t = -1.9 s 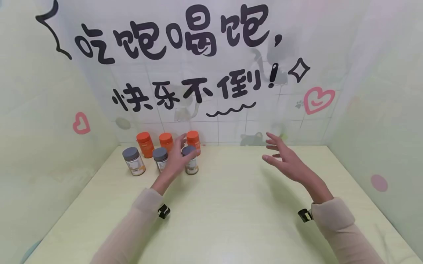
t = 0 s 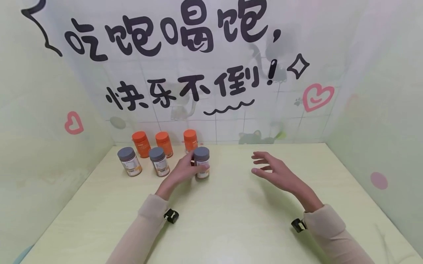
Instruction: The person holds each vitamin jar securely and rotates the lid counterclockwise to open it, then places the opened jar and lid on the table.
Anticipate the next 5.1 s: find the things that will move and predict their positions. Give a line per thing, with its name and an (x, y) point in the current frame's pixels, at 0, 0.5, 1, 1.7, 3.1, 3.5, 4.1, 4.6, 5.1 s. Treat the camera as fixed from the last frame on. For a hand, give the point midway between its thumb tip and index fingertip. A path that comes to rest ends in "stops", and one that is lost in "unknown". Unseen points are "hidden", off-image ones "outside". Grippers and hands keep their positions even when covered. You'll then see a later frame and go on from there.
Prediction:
white-labelled gray vitamin jar: (202, 166) (213, 167) (224, 170) (232, 178) (236, 183) stops
gray lid with orange inside: (202, 153) (217, 154) (231, 160) (244, 171) stops
left hand: (199, 156) (213, 162) (226, 167) (236, 178) (232, 183) stops
right hand: (246, 162) (241, 164) (238, 163) (235, 170) (240, 178) stops

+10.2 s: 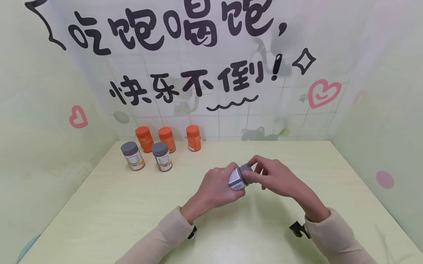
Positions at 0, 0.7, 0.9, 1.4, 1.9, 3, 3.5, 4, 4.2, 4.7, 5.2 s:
white-labelled gray vitamin jar: (236, 180) (236, 180) (236, 180) (236, 181) (238, 182) (237, 181) (237, 182) (236, 176) (237, 173) (240, 167) (250, 158)
gray lid with orange inside: (247, 172) (247, 173) (247, 172) (248, 173) (250, 176) (249, 173) (251, 174) (256, 168) (260, 165) (270, 160) (281, 154)
left hand: (235, 182) (235, 181) (235, 182) (235, 182) (236, 184) (235, 183) (235, 183) (236, 179) (239, 176) (245, 167) (253, 152)
right hand: (239, 172) (239, 174) (238, 172) (238, 174) (240, 171) (239, 172) (240, 175) (245, 170) (249, 168) (259, 161) (271, 154)

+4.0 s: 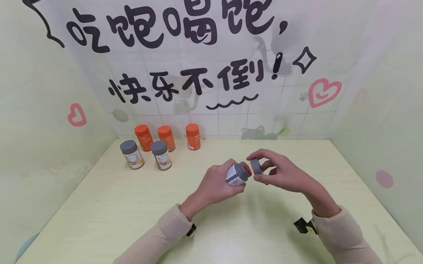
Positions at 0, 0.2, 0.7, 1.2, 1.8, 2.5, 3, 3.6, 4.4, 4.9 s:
white-labelled gray vitamin jar: (236, 175) (236, 172) (240, 166) (250, 157) (266, 155) (275, 154) stops
gray lid with orange inside: (256, 167) (259, 165) (271, 159) (283, 153) (299, 145) (309, 141) (309, 141) (304, 144) (299, 150) (295, 152)
left hand: (235, 178) (238, 175) (244, 166) (253, 151) (267, 150) (275, 150) (268, 147) (219, 141) (163, 136) (157, 137)
right hand: (245, 169) (248, 167) (258, 160) (271, 153) (288, 145) (299, 140) (298, 139) (295, 142) (289, 148) (286, 151)

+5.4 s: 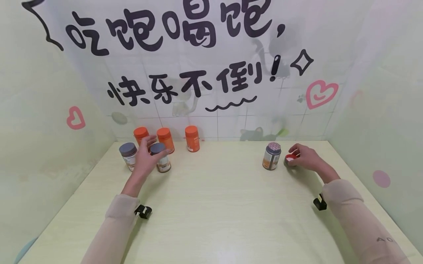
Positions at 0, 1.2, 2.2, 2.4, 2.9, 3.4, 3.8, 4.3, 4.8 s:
white-labelled gray vitamin jar: (163, 161) hidden (171, 157) (181, 159) (203, 167) (213, 173) (217, 177) (218, 179) (221, 181)
gray screw lid: (158, 149) hidden (174, 142) (185, 145) (210, 158) (221, 166) (226, 169) (227, 171) (229, 173)
right hand: (283, 158) (284, 156) (281, 148) (278, 148) (273, 148) (266, 148) (250, 154) (235, 161) (224, 168)

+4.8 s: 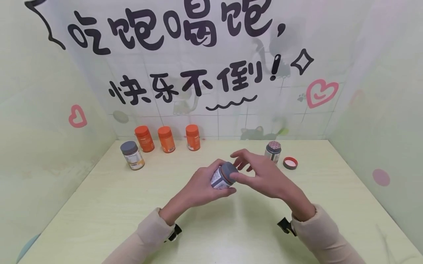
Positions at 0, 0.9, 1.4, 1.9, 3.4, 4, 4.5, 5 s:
right hand: (225, 166) (228, 179) (228, 177) (227, 179) (225, 180) (228, 179) (227, 179) (225, 177)

